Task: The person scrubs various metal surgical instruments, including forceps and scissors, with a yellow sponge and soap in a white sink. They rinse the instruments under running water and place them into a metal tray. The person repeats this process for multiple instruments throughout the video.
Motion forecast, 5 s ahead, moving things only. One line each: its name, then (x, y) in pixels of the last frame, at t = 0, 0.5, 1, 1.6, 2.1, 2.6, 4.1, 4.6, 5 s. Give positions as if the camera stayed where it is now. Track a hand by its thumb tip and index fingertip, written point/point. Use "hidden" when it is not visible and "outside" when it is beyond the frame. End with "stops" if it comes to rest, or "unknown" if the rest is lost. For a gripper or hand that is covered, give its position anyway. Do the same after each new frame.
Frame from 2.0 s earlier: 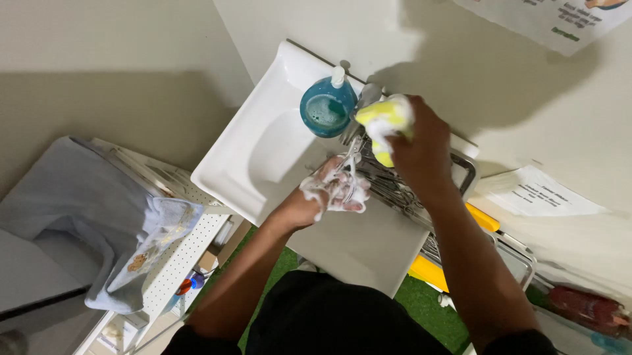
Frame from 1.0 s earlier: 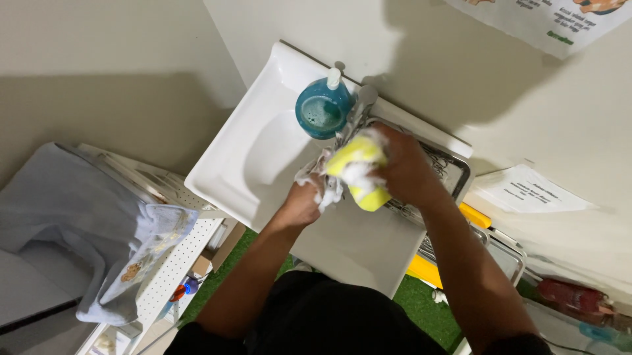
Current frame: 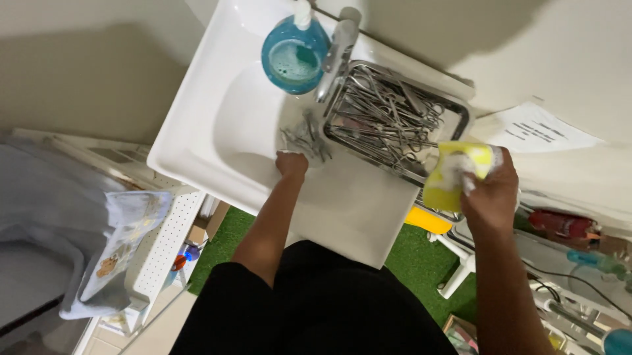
yellow and green sponge: (456, 174) (463, 164) (450, 161) (437, 152) (436, 162) (421, 144) (305, 157) (263, 150) (285, 149)
flat-handled steel instrument: hidden hidden hidden (416, 119) (413, 102) (379, 145) (307, 116) (342, 131) (318, 116)
left hand: (297, 154)/(292, 162) (346, 130)/(347, 115) (402, 111)/(412, 102) (403, 126)/(413, 105) (409, 112)/(408, 101) (369, 157)/(382, 141) (297, 159)/(317, 141) (233, 138)/(258, 125) (270, 146)/(279, 128)
right hand: (460, 171)/(469, 154) (471, 166)/(487, 137) (461, 155)/(466, 139) (450, 145)/(453, 133) (453, 152)/(451, 142) (421, 147)/(439, 109) (329, 170)/(336, 132) (332, 156)/(330, 151) (320, 136)/(320, 117)

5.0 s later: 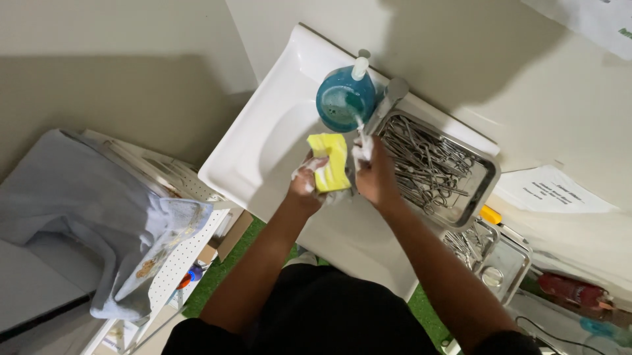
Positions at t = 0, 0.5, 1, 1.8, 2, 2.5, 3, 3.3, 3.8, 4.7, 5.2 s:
yellow and green sponge: (330, 162) (311, 157) (278, 167) (285, 168) (290, 170) (296, 166) (303, 139) (320, 124) (307, 124) (325, 135) (325, 126)
flat-handled steel instrument: (362, 138) (410, 98) hidden hidden hidden hidden hidden hidden (327, 159) (322, 130) (333, 131)
chrome faucet lever: (394, 94) (398, 81) (399, 90) stops
left hand: (318, 157)/(326, 143) (306, 154)/(306, 144) (274, 162)/(276, 155) (278, 164)/(278, 159) (282, 165)/(291, 162) (290, 159)/(290, 156) (308, 142)/(317, 132) (303, 139)/(341, 119) (275, 122)/(315, 101) (300, 146)/(336, 127) (302, 160)/(327, 102)
right hand: (362, 155)/(364, 140) (391, 110)/(385, 112) (346, 133)/(337, 137) (369, 127)/(362, 130) (366, 128)/(359, 134) (363, 132)/(358, 126) (315, 153)/(319, 122) (328, 139)/(327, 111) (340, 193)/(338, 164) (335, 161)/(334, 127) (354, 186)/(348, 171)

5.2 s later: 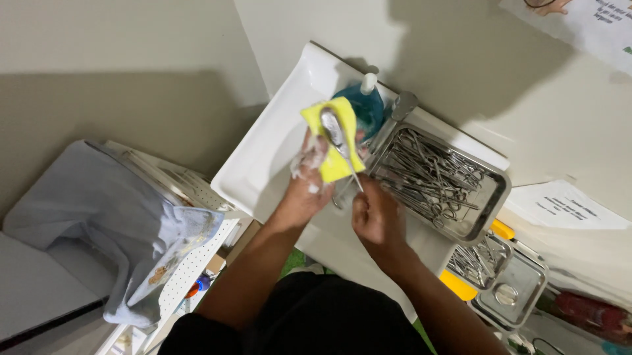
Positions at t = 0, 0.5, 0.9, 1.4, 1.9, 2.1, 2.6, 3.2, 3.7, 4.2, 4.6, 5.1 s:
yellow and green sponge: (334, 139) (345, 160) (335, 153) (332, 150) (329, 162) (345, 170) (355, 136) (399, 195) (416, 226) (425, 231) (425, 229) (420, 223)
flat-handled steel instrument: (340, 144) (353, 158) (328, 160) (306, 141) (299, 153) (319, 155) hidden hidden hidden hidden hidden hidden
left hand: (312, 172)/(335, 117) (352, 175)/(345, 145) (337, 164)/(333, 143) (317, 150)/(323, 139) (310, 163)/(313, 152) (331, 170)/(331, 153) (349, 162)/(353, 154) (322, 191)/(330, 174) (339, 190)/(356, 174) (331, 198)/(342, 185) (336, 183)/(340, 178) (332, 192)/(343, 183)
right hand: (361, 197)/(355, 182) (370, 198)/(371, 185) (364, 204)/(360, 193) (384, 134)/(386, 126) (361, 159)/(368, 141) (359, 162)/(345, 160) (356, 164)/(371, 122) (402, 198)/(410, 182) (414, 233)/(429, 221) (425, 239)/(436, 222) (424, 240)/(433, 219) (420, 233)/(429, 214)

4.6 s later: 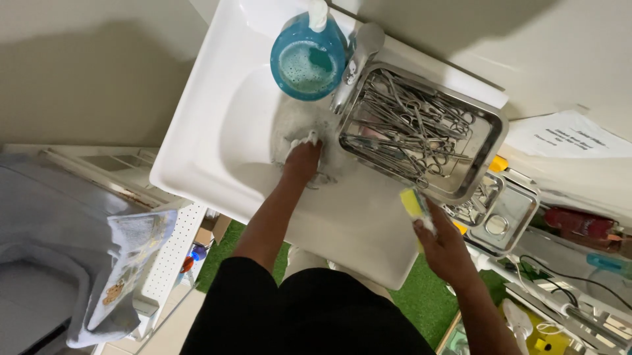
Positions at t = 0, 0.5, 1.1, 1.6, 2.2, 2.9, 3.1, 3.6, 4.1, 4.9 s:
yellow and green sponge: (416, 209) (410, 203) (409, 207) (409, 210) (409, 211) (398, 216) (368, 194) (355, 185) (373, 195) (368, 193)
left hand: (314, 153)/(318, 145) (312, 164)/(322, 151) (308, 193)/(325, 170) (318, 183)/(330, 170) (303, 140)/(296, 122) (293, 128)/(298, 114) (298, 137)/(311, 118) (316, 171)/(340, 161) (303, 174)/(318, 161) (300, 158)/(311, 143)
right hand: (416, 223)/(424, 196) (410, 216)/(419, 190) (409, 219)/(418, 194) (410, 221)/(418, 195) (410, 222)/(417, 197) (400, 226)/(406, 201) (377, 196)/(383, 183) (363, 187)/(364, 175) (383, 203)/(384, 188) (378, 198)/(379, 183)

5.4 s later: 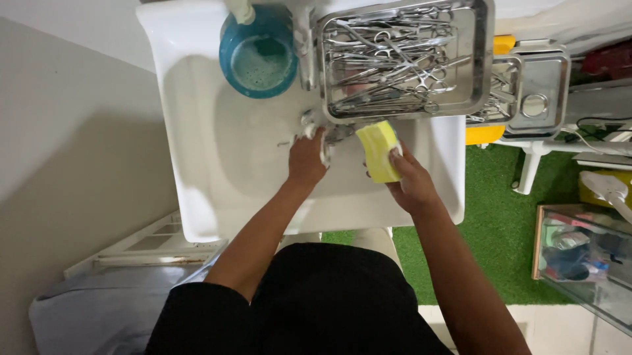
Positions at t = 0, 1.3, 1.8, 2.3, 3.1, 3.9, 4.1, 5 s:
yellow and green sponge: (380, 151) (412, 104) (437, 77) (396, 108) (392, 98) (363, 143) (375, 129) (396, 144)
ring-handled steel forceps: (324, 146) (374, 137) (364, 116) (361, 138) (355, 125) (350, 105) (349, 100) (332, 137)
left hand: (320, 156)/(324, 129) (367, 137)/(387, 119) (350, 146)/(365, 117) (353, 141)/(372, 114) (356, 146)/(354, 98) (341, 135)/(352, 115) (339, 146)/(353, 102) (328, 127)/(338, 120)
right hand: (394, 152)/(386, 137) (406, 137)/(404, 113) (414, 120)/(409, 89) (403, 137)/(403, 106) (380, 147)/(378, 98) (373, 143)/(374, 110) (366, 154)/(380, 111) (380, 148)/(396, 122)

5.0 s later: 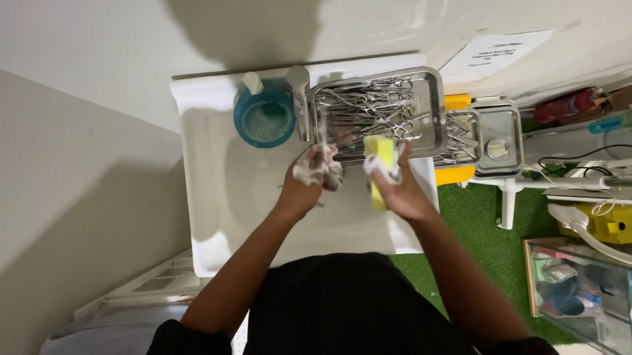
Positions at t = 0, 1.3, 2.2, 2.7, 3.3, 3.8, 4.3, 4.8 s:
yellow and green sponge: (381, 168) (394, 131) (374, 159) (374, 151) (386, 121) (424, 116) (426, 165) (434, 169)
ring-handled steel forceps: (329, 166) (338, 156) (340, 130) (336, 130) (358, 168) (344, 174) (308, 196) (309, 192)
left hand: (325, 157)/(333, 152) (341, 164)/(348, 150) (340, 179)/(342, 161) (351, 191)/(346, 154) (349, 202)/(356, 178) (340, 204)/(345, 199) (297, 191)/(300, 190) (305, 193)/(286, 173)
right hand: (369, 172)/(379, 151) (384, 157)/(394, 137) (375, 197)/(369, 181) (374, 194)/(362, 176) (379, 162)/(367, 140) (410, 149)/(418, 122) (417, 183)/(425, 164) (425, 184)/(435, 165)

